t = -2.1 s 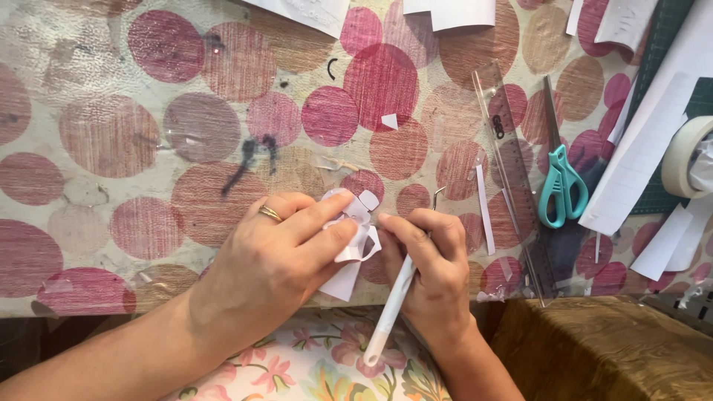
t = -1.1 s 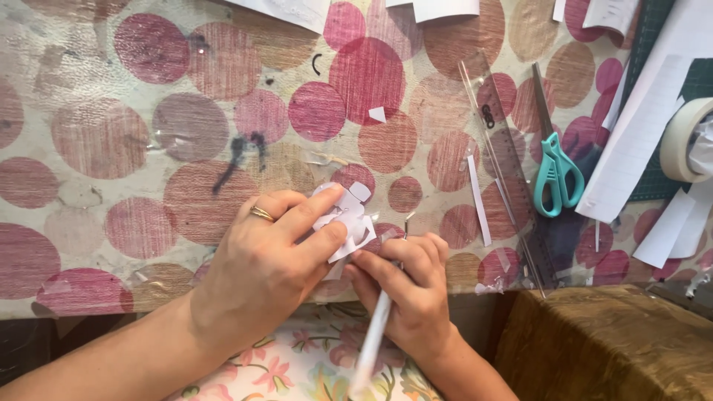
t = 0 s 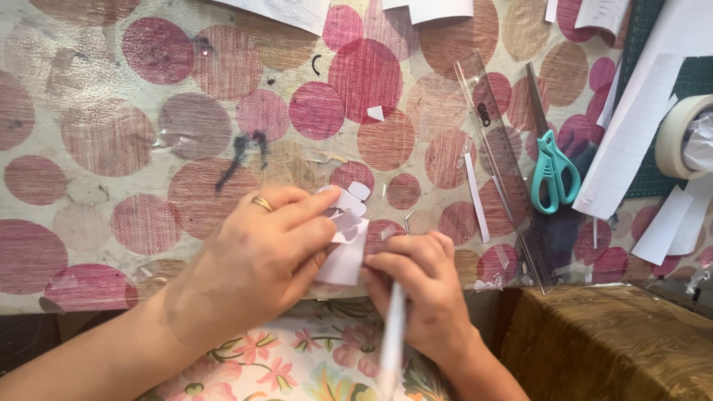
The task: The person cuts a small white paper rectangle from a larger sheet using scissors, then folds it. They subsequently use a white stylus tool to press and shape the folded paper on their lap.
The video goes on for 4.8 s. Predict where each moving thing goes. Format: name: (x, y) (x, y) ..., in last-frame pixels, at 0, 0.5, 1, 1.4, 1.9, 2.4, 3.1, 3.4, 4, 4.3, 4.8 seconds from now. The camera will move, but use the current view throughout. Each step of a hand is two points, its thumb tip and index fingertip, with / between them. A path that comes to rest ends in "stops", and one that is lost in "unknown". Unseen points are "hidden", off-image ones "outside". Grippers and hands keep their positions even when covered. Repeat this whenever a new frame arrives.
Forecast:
white hook-tipped stylus tool: (397, 306) (393, 283) (388, 278) (391, 279) (392, 281) (392, 281) (391, 281) (391, 280) (390, 281) (405, 288) (364, 309)
left hand: (327, 249)/(322, 241) (334, 247)/(372, 226) (315, 243)/(343, 222) (313, 244)/(338, 224) (311, 249)/(332, 234) (310, 256)/(324, 243) (322, 254)/(342, 220) (314, 251)/(323, 225) (319, 244)/(325, 230) (317, 237)/(318, 233) (333, 242)/(311, 241)
right hand: (365, 268)/(373, 261) (365, 240)/(380, 224) (362, 238)/(368, 210) (362, 242)/(370, 211) (358, 250)/(369, 212) (357, 252)/(370, 213) (355, 252)/(368, 213) (355, 253)/(366, 215) (356, 252)/(367, 215) (367, 256)/(373, 216) (341, 284)/(319, 262)

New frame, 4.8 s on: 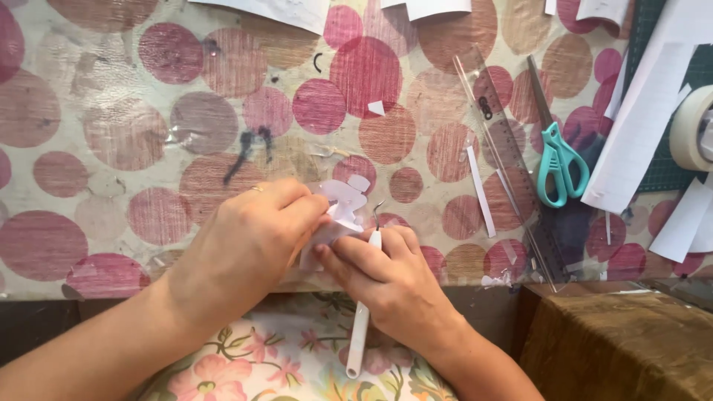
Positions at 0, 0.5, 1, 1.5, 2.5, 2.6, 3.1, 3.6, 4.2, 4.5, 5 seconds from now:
white hook-tipped stylus tool: (365, 292) (360, 292) (361, 294) (362, 297) (399, 301) (398, 323) (351, 254) (359, 257) (356, 265) (361, 269) (364, 267)
small white cut-out paper piece: (336, 218) (335, 219) (337, 217) (338, 221) (334, 219) (335, 220) (326, 223) (322, 227) (322, 227) (326, 218) (330, 214)
left hand: (334, 224)/(313, 224) (320, 209)/(316, 208) (308, 243)/(308, 223) (289, 212)/(292, 223) (310, 189)/(299, 189) (312, 192)/(300, 188) (314, 216)/(305, 207) (307, 207)/(312, 181) (318, 200)/(326, 182) (308, 196)/(324, 201) (338, 206)/(311, 199)
right hand: (343, 268)/(322, 245) (345, 266)/(318, 246) (340, 271)/(317, 245) (345, 263)/(319, 248) (344, 286)/(343, 289) (361, 289)/(362, 290) (342, 209)/(337, 175) (331, 221)/(333, 188) (327, 232)/(324, 220) (339, 241)/(322, 231) (340, 235)/(321, 227)

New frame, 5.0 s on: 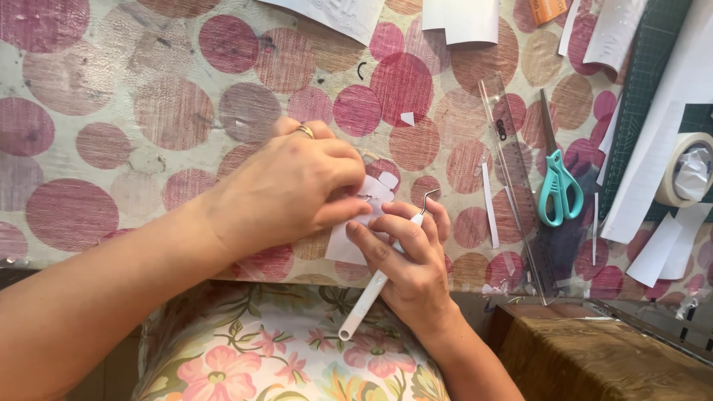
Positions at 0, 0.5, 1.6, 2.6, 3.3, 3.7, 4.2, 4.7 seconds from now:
white hook-tipped stylus tool: (387, 267) (386, 268) (400, 289) (405, 296) (404, 296) (403, 294) (404, 292) (400, 288)
left hand: (368, 209)/(343, 200) (362, 196)/(351, 190) (316, 184)/(329, 173) (303, 159)/(318, 152) (334, 189)/(338, 196) (335, 203)/(360, 192) (340, 207)/(352, 204) (341, 217)/(352, 214)
right hand: (365, 237)/(350, 228) (363, 236)/(352, 225) (375, 256)/(369, 249) (379, 266)/(374, 262) (377, 269)/(370, 265) (377, 268)/(375, 256) (368, 268)/(378, 250) (366, 269)/(377, 250)

